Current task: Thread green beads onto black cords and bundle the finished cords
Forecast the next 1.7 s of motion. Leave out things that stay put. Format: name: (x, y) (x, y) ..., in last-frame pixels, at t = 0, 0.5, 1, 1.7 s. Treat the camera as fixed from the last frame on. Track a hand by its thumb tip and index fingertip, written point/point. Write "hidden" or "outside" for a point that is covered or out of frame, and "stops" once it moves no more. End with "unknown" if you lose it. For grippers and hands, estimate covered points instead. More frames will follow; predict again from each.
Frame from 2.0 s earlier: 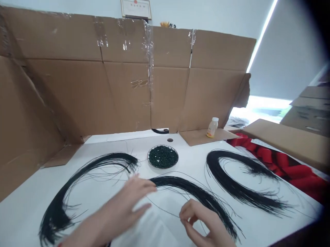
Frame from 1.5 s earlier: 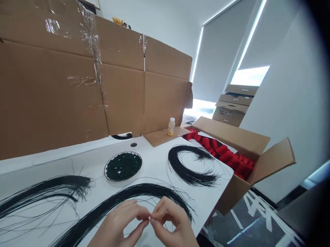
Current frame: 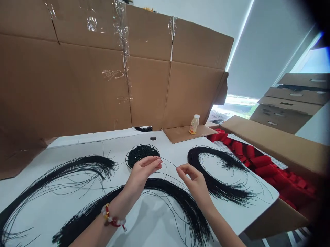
thin black cord: (169, 163) (168, 168) (155, 160) (97, 144)
left hand: (162, 158)/(161, 159) (162, 160)/(161, 162) (126, 140)/(127, 141) (100, 144)/(100, 147)
right hand: (177, 168)/(177, 175) (173, 172)/(176, 180) (173, 176)/(172, 183) (92, 147)/(100, 150)

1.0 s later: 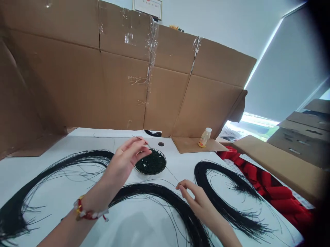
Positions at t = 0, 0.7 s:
thin black cord: (165, 165) (122, 140)
left hand: (144, 141)/(144, 143) (124, 141)/(123, 144)
right hand: (180, 186)/(178, 193) (120, 142)/(124, 146)

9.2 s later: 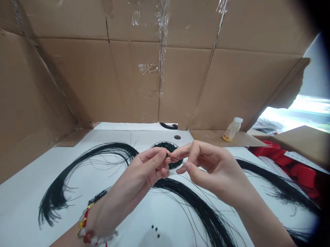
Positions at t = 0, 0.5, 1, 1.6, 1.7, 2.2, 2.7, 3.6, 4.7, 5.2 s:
thin black cord: (176, 161) (180, 163) (181, 164) (182, 164) (182, 164) (181, 165) stops
small green bead: (168, 155) (170, 157) (171, 158) (172, 160) (172, 161) (172, 159) (172, 160) (169, 158) stops
left hand: (167, 151)/(169, 163) (172, 152)/(168, 168) (174, 152)/(172, 166) (176, 156)/(176, 164) (176, 155)/(177, 165) (176, 154)/(175, 169) (174, 153)/(176, 165) (170, 154)/(171, 156) stops
right hand: (180, 167)/(193, 173) (185, 175)/(201, 178) (186, 175)/(204, 181) (186, 174)/(203, 179) (186, 173)/(203, 178) (186, 174)/(203, 181) (186, 173)/(202, 180) (185, 171)/(200, 176) (186, 175)/(195, 181) (186, 172)/(194, 178)

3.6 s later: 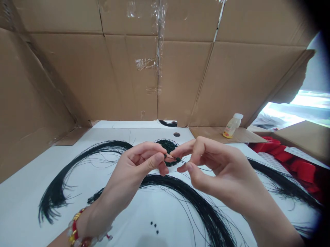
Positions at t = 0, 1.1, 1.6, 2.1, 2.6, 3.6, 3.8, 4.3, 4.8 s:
thin black cord: (178, 161) (174, 163) (176, 162) (177, 162) (178, 162) (177, 167) (177, 164) (189, 170) (198, 167)
small green bead: (166, 156) (164, 153) (166, 155) (167, 155) (168, 156) (173, 165) (172, 163) (178, 168) (189, 165)
left hand: (166, 151)/(167, 154) (165, 148)/(166, 152) (166, 149)/(168, 153) (170, 151)/(170, 152) (169, 154)/(170, 154) (174, 165)/(173, 164) (170, 162)/(173, 162) (170, 167)/(177, 169) (169, 168)/(178, 169)
right hand: (182, 168)/(197, 174) (183, 173)/(192, 179) (182, 170)/(191, 176) (183, 170)/(196, 176) (183, 168)/(194, 174) (178, 168)/(182, 176) (178, 166)/(179, 172) (181, 175)/(186, 179) (187, 176)/(188, 178)

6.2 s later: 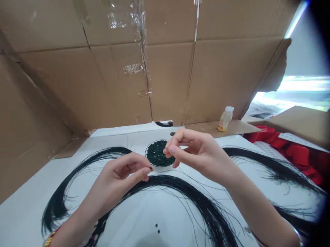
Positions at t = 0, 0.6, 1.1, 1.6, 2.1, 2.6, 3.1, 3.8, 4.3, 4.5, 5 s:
thin black cord: (168, 150) (162, 162) (161, 165) (160, 165) (161, 165) (159, 166) (162, 164) (164, 154) (165, 155) (165, 157) (158, 149)
small green bead: hidden (174, 165) (173, 168) (172, 169) (172, 169) (171, 171) (170, 166) hidden hidden hidden hidden
small green bead: (152, 169) (152, 159) (153, 159) (152, 160) (155, 162) (155, 162) (157, 162) (170, 153) (171, 154) (169, 156) (162, 150)
small green bead: (156, 225) (156, 225) (156, 225) (156, 225) (156, 225) (156, 225) (156, 225) (156, 225) (155, 198) (154, 186) (152, 150)
left hand: (152, 168)/(151, 174) (151, 159)/(151, 158) (152, 159)/(151, 158) (151, 161)/(150, 160) (154, 165)/(154, 162) (153, 163)/(153, 161) (155, 164)/(153, 164) (152, 224)/(157, 230) (156, 231)/(161, 245) (157, 232)/outside (150, 149)/(153, 151)
right hand: (166, 152)/(173, 156) (161, 167)/(170, 168) (162, 170)/(170, 173) (161, 170)/(168, 173) (162, 170)/(168, 173) (162, 172)/(168, 175) (161, 170)/(167, 172) (171, 156)/(179, 162) (172, 157)/(177, 163) (170, 159)/(177, 164) (160, 152)/(168, 155)

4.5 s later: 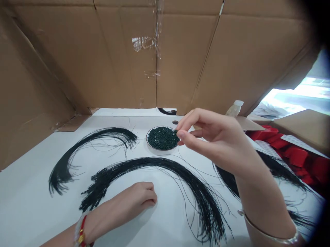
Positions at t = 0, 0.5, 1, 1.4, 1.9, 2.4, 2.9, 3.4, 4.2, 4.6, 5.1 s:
thin black cord: (173, 131) (165, 124) (162, 128) (162, 130) (162, 129) (161, 130) (162, 132) (161, 133) (158, 133) (159, 134) (164, 136)
small green bead: (176, 132) (168, 125) hidden hidden hidden hidden hidden hidden hidden hidden hidden
small green bead: (152, 155) (156, 124) (154, 124) (154, 124) (155, 124) (155, 126) (157, 129) (157, 130) (158, 133) stops
left hand: (152, 200)/(154, 211) (156, 124)/(158, 127) (156, 124)/(156, 124) (153, 127)/(154, 125) (156, 127)/(155, 125) (155, 128)/(155, 126) (158, 130)/(158, 130) (158, 131)/(159, 131) (158, 135)/(161, 134) (157, 134)/(160, 127) (157, 134)/(157, 137)
right hand: (178, 133)/(184, 139) (167, 125)/(174, 131) (162, 130)/(170, 138) (162, 132)/(172, 138) (163, 132)/(174, 139) (163, 134)/(172, 140) (163, 135)/(173, 139) (163, 137)/(172, 140) (158, 136)/(166, 142) (157, 135)/(165, 139) (160, 136)/(160, 137)

